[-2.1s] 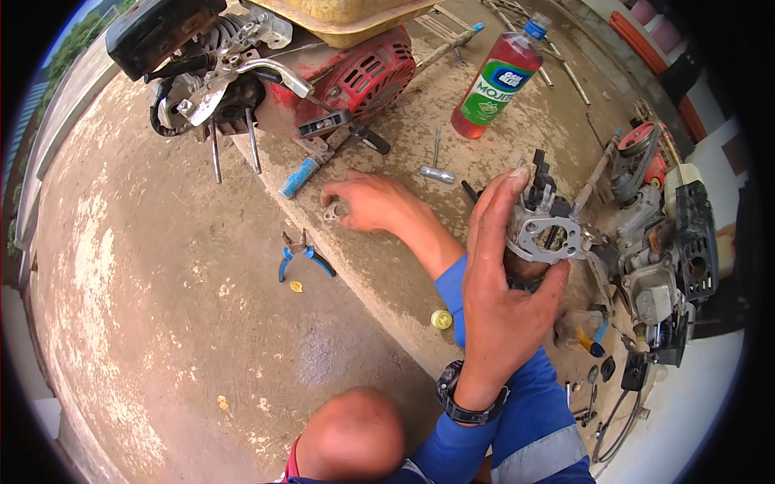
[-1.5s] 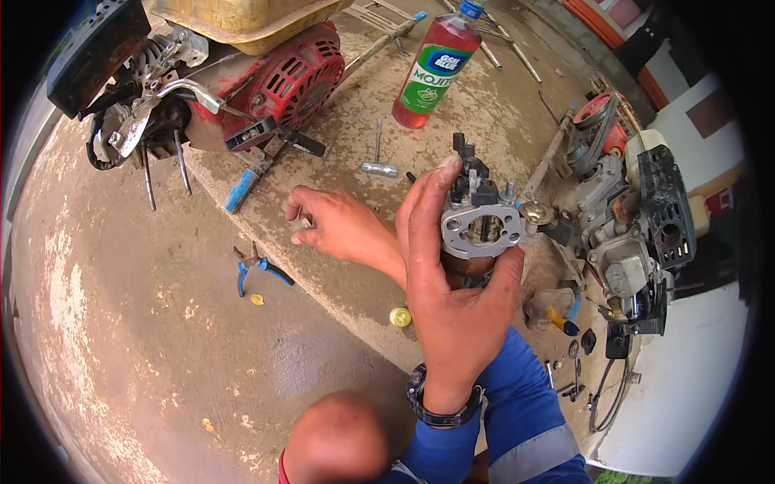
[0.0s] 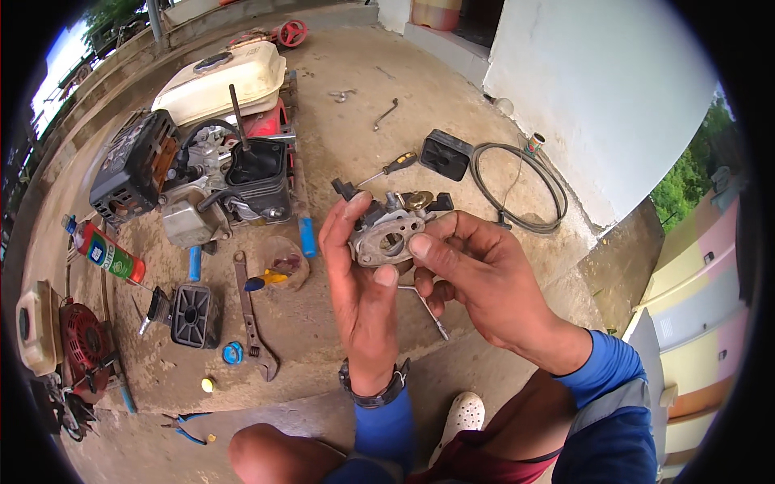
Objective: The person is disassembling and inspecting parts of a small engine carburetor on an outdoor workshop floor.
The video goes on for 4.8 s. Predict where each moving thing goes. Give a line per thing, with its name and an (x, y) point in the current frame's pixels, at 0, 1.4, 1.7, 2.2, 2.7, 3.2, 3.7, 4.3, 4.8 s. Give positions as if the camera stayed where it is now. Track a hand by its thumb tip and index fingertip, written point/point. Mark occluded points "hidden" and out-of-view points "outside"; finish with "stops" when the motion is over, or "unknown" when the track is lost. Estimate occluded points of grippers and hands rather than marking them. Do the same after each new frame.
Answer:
flat gray carburetor gasket: (390, 240) (395, 239) (396, 238) (397, 238) (389, 240) (389, 239) (395, 239) (426, 209) (386, 236)
left hand: (389, 266)/(347, 199) (359, 264)/(353, 196) (392, 259)/(375, 196) (390, 255)/(369, 198) (381, 256)/(363, 197) (369, 252)/(367, 196) (390, 250)/(383, 204) (393, 250)/(352, 196) (390, 245)/(348, 197)
right hand: (420, 241)/(412, 245) (436, 239)/(433, 217) (437, 229)/(429, 210) (429, 231)/(422, 203) (417, 264)/(402, 212) (418, 266)/(401, 212) (425, 247)/(416, 206) (447, 210)/(448, 202) (412, 237)/(405, 245)

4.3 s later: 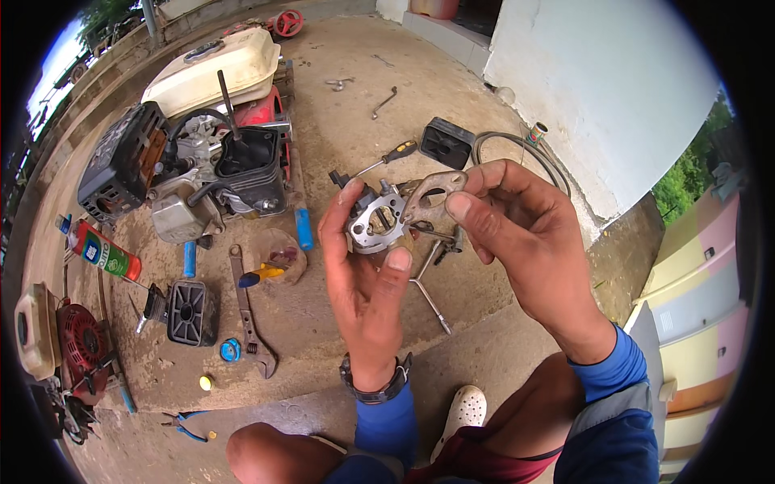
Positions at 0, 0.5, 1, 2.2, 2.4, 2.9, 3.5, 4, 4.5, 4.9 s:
metal carburetor: (380, 220) (381, 214) (371, 220) (387, 226) (387, 226) (386, 223) (395, 226) stops
flat gray carburetor gasket: (434, 197) (390, 227) (374, 230) (388, 235) (389, 234) (401, 230) (408, 231) (394, 236) stops
left hand: (398, 242)/(352, 184) (394, 236)/(349, 185) (381, 236)/(340, 187) (374, 251)/(354, 188) (373, 249)/(353, 188) (381, 245)/(355, 187) (422, 263)/(372, 188) (399, 252)/(371, 190) (375, 255)/(358, 186) (375, 258)/(359, 186)
right hand: (456, 199)/(457, 190) (418, 228)/(410, 236) (430, 239)/(417, 204) (419, 260)/(404, 199) (419, 258)/(404, 198) (436, 232)/(440, 207) (444, 244)/(443, 224) (428, 256)/(421, 217) (429, 267)/(414, 206) (428, 266)/(412, 208)

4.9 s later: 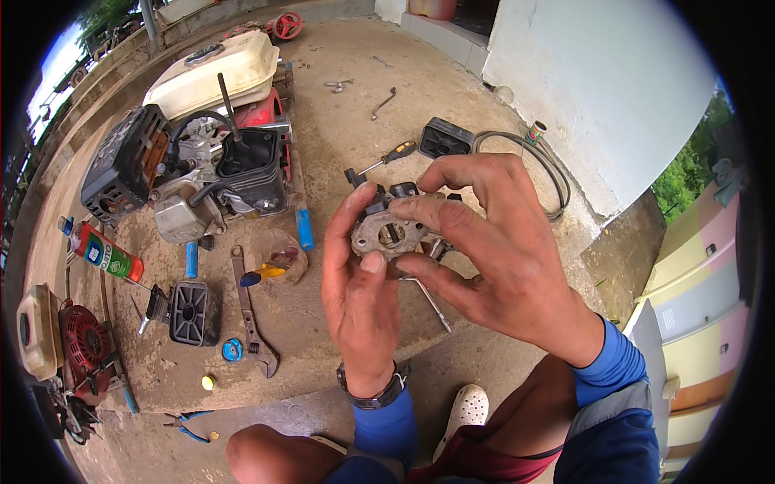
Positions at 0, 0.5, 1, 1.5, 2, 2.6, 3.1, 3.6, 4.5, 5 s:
metal carburetor: (390, 221) (409, 213) (418, 227) (419, 238) (415, 233) (398, 231) stops
flat gray carburetor gasket: (389, 234) (410, 214) (445, 208) (458, 236) stops
left hand: (372, 254)/(356, 185) (403, 230)/(396, 188) (427, 231)/(411, 205) (425, 246)/(418, 224) (434, 248)/(424, 220) (363, 226)/(349, 201) (112, 111)/(102, 104) (142, 110)/(127, 111) (146, 114)/(141, 112) (143, 109)/(143, 108)
right hand: (425, 262)/(407, 204) (431, 223)/(428, 192) (457, 209)/(459, 207) (472, 225)/(472, 219) (488, 149)/(490, 148) (405, 27)/(395, 32) outside outside (408, 202)/(404, 194) (425, 208)/(417, 203)

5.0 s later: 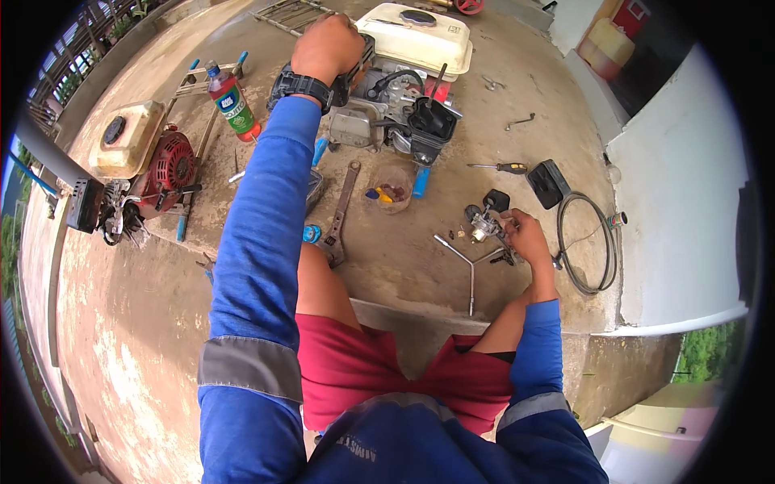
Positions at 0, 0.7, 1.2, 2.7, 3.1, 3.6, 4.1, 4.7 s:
Y-shaped socket wrench: (472, 263) (472, 263) (472, 263) (448, 255) (456, 239) (466, 222) (468, 218) (463, 211)
left hand: (351, 29)/(346, 25) (348, 26)/(341, 32) (342, 22)/(336, 19) (338, 56)/(335, 40) (418, 192)/(427, 194) (436, 178)/(439, 182) (437, 168)/(436, 174) (436, 170)/(444, 179)
right hand: (507, 220)/(504, 213) (497, 231)/(498, 226) (493, 230)/(492, 227) (440, 241)/(433, 240) (448, 220)/(428, 214) (458, 209)/(441, 205) (460, 192)/(444, 190) (457, 188)/(448, 182)

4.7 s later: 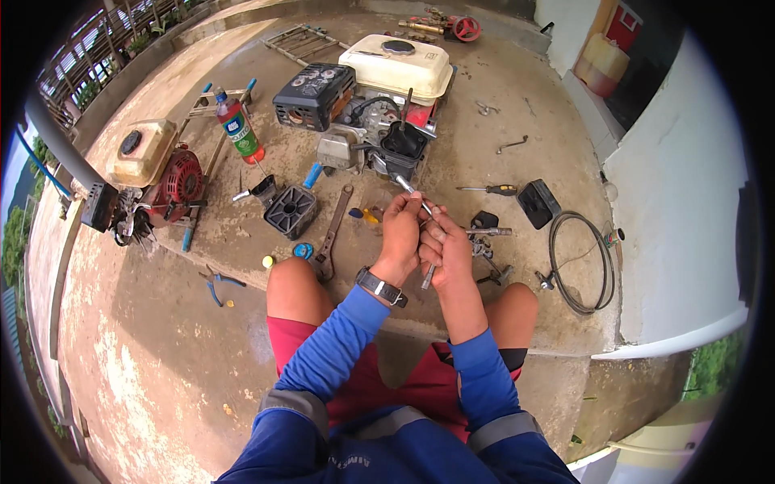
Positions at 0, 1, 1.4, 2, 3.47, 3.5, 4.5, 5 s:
left hand: (415, 190)/(423, 199) (414, 189)/(426, 186) (414, 185)/(421, 186) (424, 184)/(429, 184) (433, 197)/(438, 194) (432, 196)/(438, 194) (422, 192)/(428, 189) (422, 194)/(429, 191)
right hand: (436, 207)/(427, 202) (435, 209)/(433, 198) (450, 237)/(460, 216) (461, 225)/(447, 221) (455, 264)/(454, 236) (449, 281)/(444, 254) (459, 276)/(442, 248) (447, 293)/(449, 254)

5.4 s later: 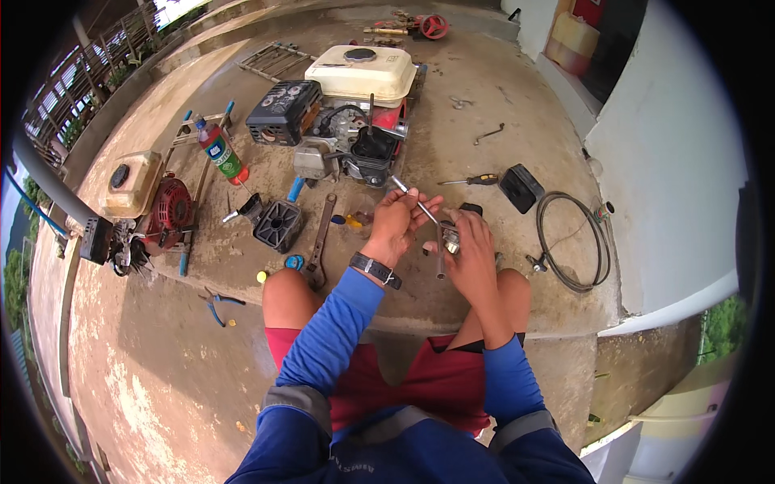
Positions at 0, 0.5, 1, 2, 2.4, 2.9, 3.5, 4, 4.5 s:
Y-shaped socket wrench: (438, 224) (439, 214) (441, 211) (445, 208) (443, 204) (451, 213) (445, 207) (440, 219) (443, 220)
left hand: (414, 186)/(414, 189) (413, 178)/(409, 183) (412, 174)/(413, 180) (422, 180)/(424, 181) (426, 177)/(430, 178) (426, 180)/(431, 181) (420, 182)/(423, 179) (413, 183)/(419, 179) (411, 181)/(416, 176)
right hand: (432, 241)/(452, 213) (442, 197)/(431, 200) (437, 196)/(426, 200) (433, 202)/(439, 196) (486, 200)/(452, 211) (473, 208)/(447, 211) (493, 201)/(493, 183) (450, 260)/(434, 243) (450, 254)/(433, 238)

